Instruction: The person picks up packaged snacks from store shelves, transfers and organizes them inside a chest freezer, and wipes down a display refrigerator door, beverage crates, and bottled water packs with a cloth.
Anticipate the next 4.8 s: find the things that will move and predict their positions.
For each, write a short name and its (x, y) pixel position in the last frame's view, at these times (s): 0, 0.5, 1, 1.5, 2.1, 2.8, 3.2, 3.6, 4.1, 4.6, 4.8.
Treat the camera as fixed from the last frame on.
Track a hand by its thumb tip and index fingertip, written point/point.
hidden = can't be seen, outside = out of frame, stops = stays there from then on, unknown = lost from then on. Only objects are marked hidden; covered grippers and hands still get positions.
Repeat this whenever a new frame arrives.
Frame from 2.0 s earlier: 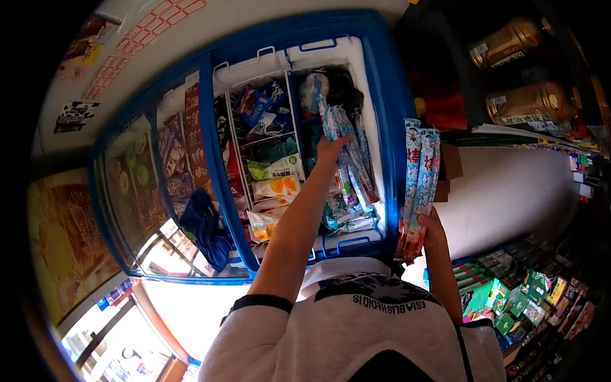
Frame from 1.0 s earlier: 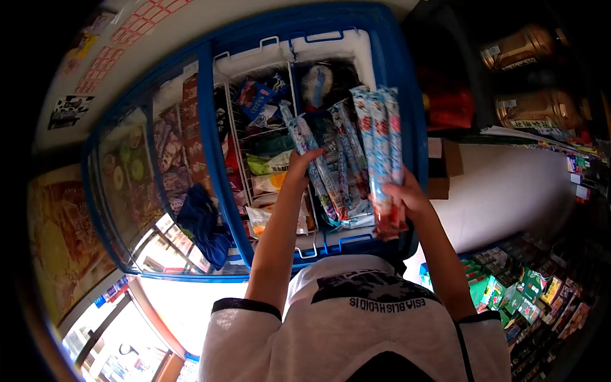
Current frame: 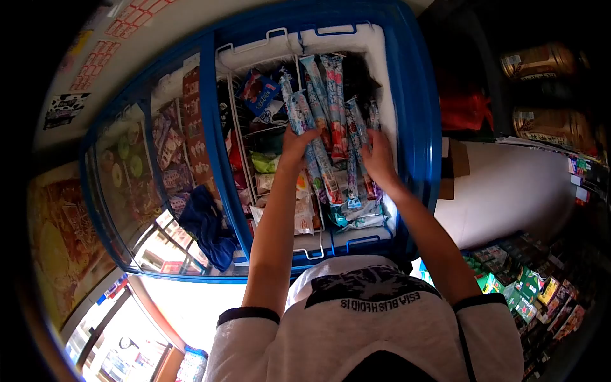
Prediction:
bunch of light blue ice pops: (310, 143) (306, 167) (309, 164) (308, 159) (322, 98) (321, 86) (320, 95) stops
bunch of blue and purple ice pops: (361, 143) (367, 139) (363, 142) (377, 152) (359, 102) stops
left hand: (322, 128)/(310, 118) (314, 153)/(303, 145) (317, 148)/(308, 140) (319, 142)/(309, 135) (330, 92)/(298, 84) (339, 88)/(305, 76) (337, 150)/(314, 131) (333, 154)/(310, 137) (343, 157)/(330, 148) (356, 165)/(339, 153) (355, 165)/(340, 149)
right hand: (362, 148)/(367, 130) (349, 177)/(377, 148) (352, 181)/(379, 147) (367, 199)/(387, 160) (354, 154)/(361, 135) (365, 179)/(377, 161) (350, 179)/(372, 153) (357, 165)/(372, 143) (355, 166)/(376, 145) (352, 165)/(376, 151) (351, 166)/(378, 151)

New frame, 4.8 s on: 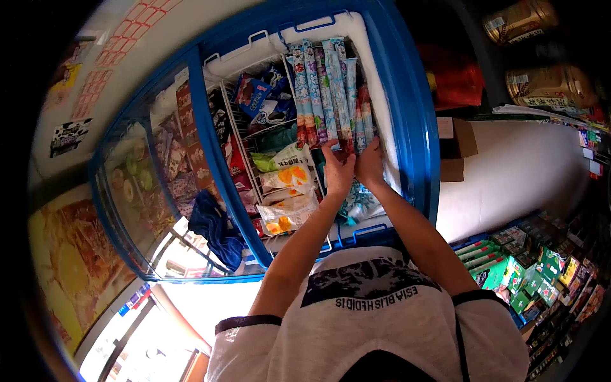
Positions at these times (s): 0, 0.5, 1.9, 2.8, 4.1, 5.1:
pair of orange-tipped ice pops: (364, 119) (364, 127) (347, 89) stops
left hand: (353, 154)/(336, 140) (357, 150)/(341, 134) (383, 152)/(371, 145) (358, 96)/(344, 63) (364, 156)/(375, 145) (283, 157)/(280, 153)
right hand: (351, 156)/(376, 138) (364, 170)/(380, 137) (428, 171)/(439, 151) (424, 165)/(440, 144) stops

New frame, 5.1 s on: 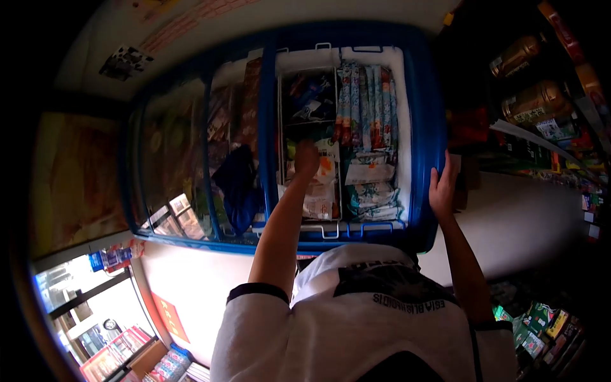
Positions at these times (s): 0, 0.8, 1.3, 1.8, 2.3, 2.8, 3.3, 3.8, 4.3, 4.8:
teal and white ice cream packets: (313, 133) (313, 133) (321, 133) (322, 134) (319, 132) (316, 132) (309, 126) (313, 133) (302, 122) (304, 126)
left hand: (316, 147)/(313, 144) (319, 145)/(317, 131) (317, 146)/(315, 128) (320, 147)/(322, 131) (313, 141)/(318, 133) (302, 141)/(304, 133) (298, 141)/(300, 133) (319, 161)/(323, 150) (323, 153)/(312, 149) (316, 163)/(305, 151)
right hand: (434, 168)/(447, 152) (434, 166)/(446, 152) (434, 166)/(445, 151) (435, 168)/(445, 153) (435, 167)/(446, 153) (435, 167)/(448, 154) (327, 135)/(327, 134) (314, 126)/(311, 132) (307, 139)/(283, 110) (315, 139)/(302, 123)

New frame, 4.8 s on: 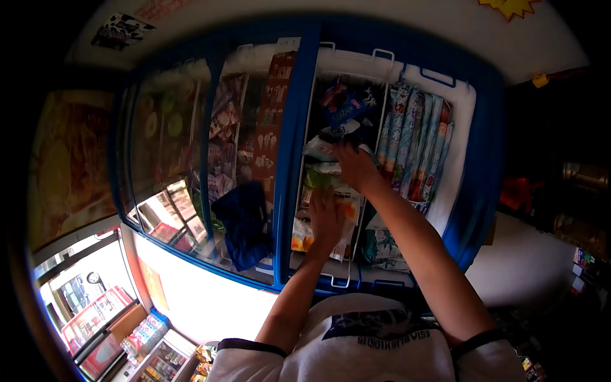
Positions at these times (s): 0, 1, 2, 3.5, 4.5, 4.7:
teal and white ice cream packets: (334, 150) (337, 163) (337, 163) (337, 163) hidden hidden
blue-framed sliding glass freezer lid: (221, 155) (221, 155) (211, 186) (340, 306) (187, 305) (187, 305)
dark blue cloth: (243, 223) (243, 223) (243, 223) (427, 236) (226, 206) (200, 193)
left hand: (341, 204)/(330, 187) (349, 191)/(351, 171) (300, 264)/(270, 248) (426, 318)/(430, 302) (240, 309)/(238, 302) (224, 304)/(222, 297)
right hand: (343, 166)/(331, 145) (385, 206)/(379, 187) (447, 287)/(463, 276) (434, 291)/(445, 277) (199, 267)/(186, 254) (171, 250)/(160, 241)

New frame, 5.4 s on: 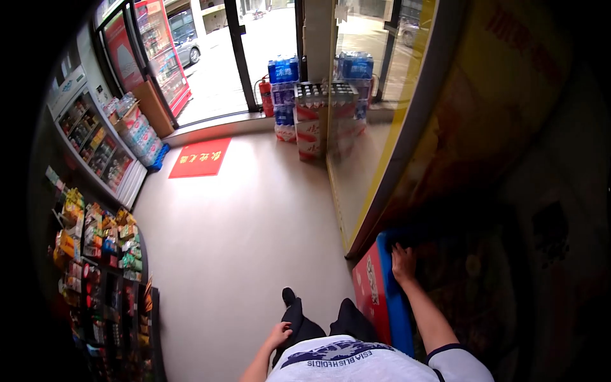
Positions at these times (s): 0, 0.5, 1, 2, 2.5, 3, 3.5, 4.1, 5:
dark blue cloth: (401, 246) (452, 136) (471, 32) outside (371, 63) outside (352, 92) (364, 55) (362, 91)
left hand: (292, 332)/(290, 324) (257, 237)/(259, 233) (282, 200)/(286, 198) (285, 147)/(287, 148) (275, 144)/(276, 146) (273, 149)/(276, 150) (260, 157)/(263, 158) (265, 180)/(266, 182) (269, 192)/(271, 192)
right hand: (393, 254)/(393, 246) (428, 68)/(426, 61) (396, 4)/outside outside (354, 59)/(358, 48) outside (333, 77)/(332, 72) (352, 45)/(352, 35) (333, 89)/(331, 83)

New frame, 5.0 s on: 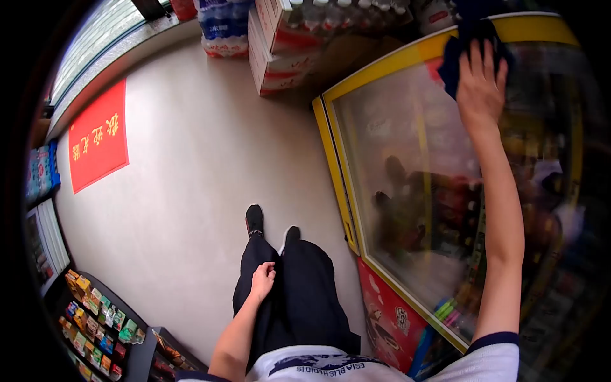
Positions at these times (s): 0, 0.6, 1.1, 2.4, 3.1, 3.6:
dark blue cloth: (475, 55) (396, 230) (377, 235) (341, 166) (385, 280) (535, 333)
left hand: (273, 271)/(272, 263) (295, 264)/(296, 258) (289, 256)/(290, 252) (291, 247)/(293, 242) (298, 260)/(299, 253) (282, 251)/(285, 242)
right hand: (468, 75)/(467, 46) (401, 236)/(398, 225) (382, 247)/(378, 236) (347, 174)/(340, 167) (389, 289)/(387, 283) (532, 346)/(541, 333)

